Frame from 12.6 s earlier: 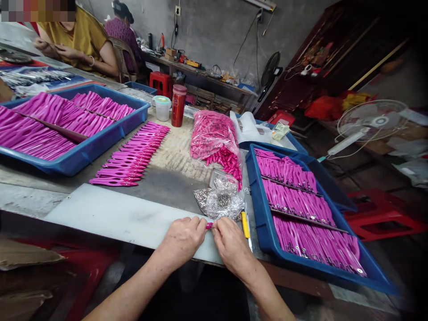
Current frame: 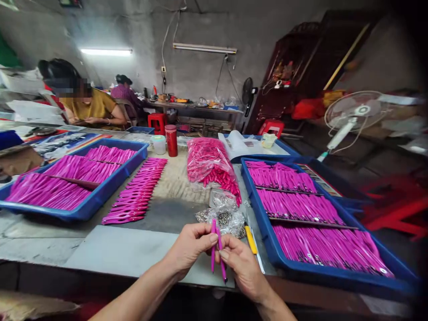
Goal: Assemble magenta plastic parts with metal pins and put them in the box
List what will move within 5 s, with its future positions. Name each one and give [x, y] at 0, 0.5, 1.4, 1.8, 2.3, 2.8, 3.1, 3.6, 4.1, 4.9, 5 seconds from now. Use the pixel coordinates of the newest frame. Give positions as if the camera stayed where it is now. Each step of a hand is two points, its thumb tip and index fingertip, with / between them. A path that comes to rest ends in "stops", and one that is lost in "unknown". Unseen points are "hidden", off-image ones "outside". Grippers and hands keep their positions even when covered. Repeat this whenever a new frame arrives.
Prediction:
magenta plastic tweezer half: [213, 245] [210, 246] [212, 253] [213, 253] [212, 255] [212, 254] [212, 255] [212, 256] [212, 250] [211, 252] [211, 254]
magenta plastic tweezer half: [221, 253] [218, 253] [216, 253] [216, 253] [215, 255] [215, 254] [215, 255] [214, 256] [214, 250] [213, 252] [213, 255]
left hand: [223, 236]/[221, 244] [217, 238]/[216, 243] [220, 245]/[219, 250] [219, 245]/[218, 251] [219, 246]/[217, 253] [218, 246]/[217, 252] [218, 246]/[218, 252] [219, 249]/[218, 255] [218, 242]/[216, 248] [218, 242]/[215, 251] [218, 244]/[214, 252]
right hand: [220, 251]/[219, 256] [215, 256]/[214, 260] [215, 254]/[210, 259] [215, 254]/[210, 259] [214, 254]/[210, 260] [214, 256]/[211, 261] [214, 256]/[211, 262] [214, 258]/[210, 264] [212, 250]/[213, 260] [214, 252]/[213, 261] [219, 248]/[216, 256]

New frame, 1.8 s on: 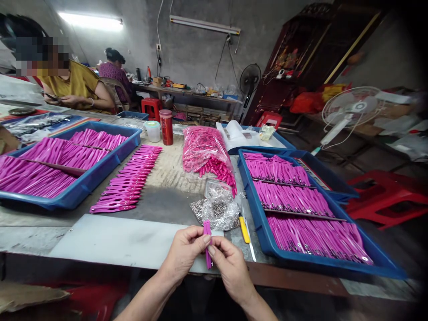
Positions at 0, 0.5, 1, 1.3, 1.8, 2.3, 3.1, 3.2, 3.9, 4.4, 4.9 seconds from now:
magenta plastic tweezer half: [207, 244] [206, 245] [206, 245] [206, 246] [206, 247] [206, 241] [205, 243] [205, 245] [211, 245] [212, 235] [202, 226]
magenta plastic tweezer half: [210, 244] [209, 245] [209, 245] [209, 246] [208, 247] [208, 241] [207, 243] [207, 245] [213, 244] [213, 235] [204, 226]
left hand: [214, 237]/[212, 242] [213, 238]/[211, 244] [213, 238]/[211, 243] [213, 237]/[212, 242] [213, 240]/[212, 246] [213, 233]/[210, 239] [213, 234]/[209, 242] [213, 236]/[208, 243] [219, 247]/[215, 258] [211, 235]/[214, 237] [199, 227]/[201, 226]
right hand: [209, 245]/[203, 250] [208, 245]/[204, 250] [208, 246]/[205, 252] [208, 247]/[204, 252] [207, 248]/[204, 254] [206, 241]/[207, 250] [208, 243]/[207, 251] [213, 239]/[209, 246] [216, 234]/[220, 246] [216, 225]/[217, 238] [212, 178]/[208, 177]

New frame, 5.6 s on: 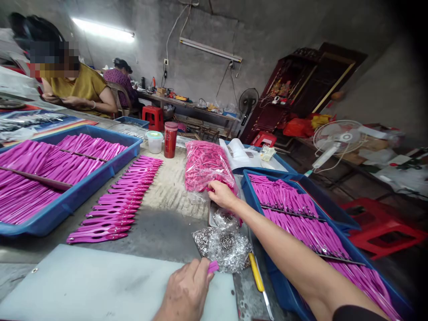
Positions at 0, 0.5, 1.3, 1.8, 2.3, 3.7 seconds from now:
magenta plastic tweezer half: [212, 267] [217, 274] [226, 295] [227, 298] [227, 300] [224, 309]
magenta plastic tweezer half: [214, 267] [219, 274] [228, 295] [229, 299] [229, 300] [226, 309]
dark pink plastic cap: hidden [235, 244] [240, 287] [241, 290] [241, 291] [235, 303]
left hand: [208, 272]/[211, 267] [214, 282]/[216, 272] [226, 303]/[223, 296] [226, 305]/[224, 296] [226, 306]/[225, 300] [225, 315]/[224, 305]
right hand: [211, 191]/[206, 190] [236, 236]/[240, 236] [246, 277]/[244, 277] [248, 280]/[247, 282] [247, 282]/[246, 283] [241, 286]/[242, 305]

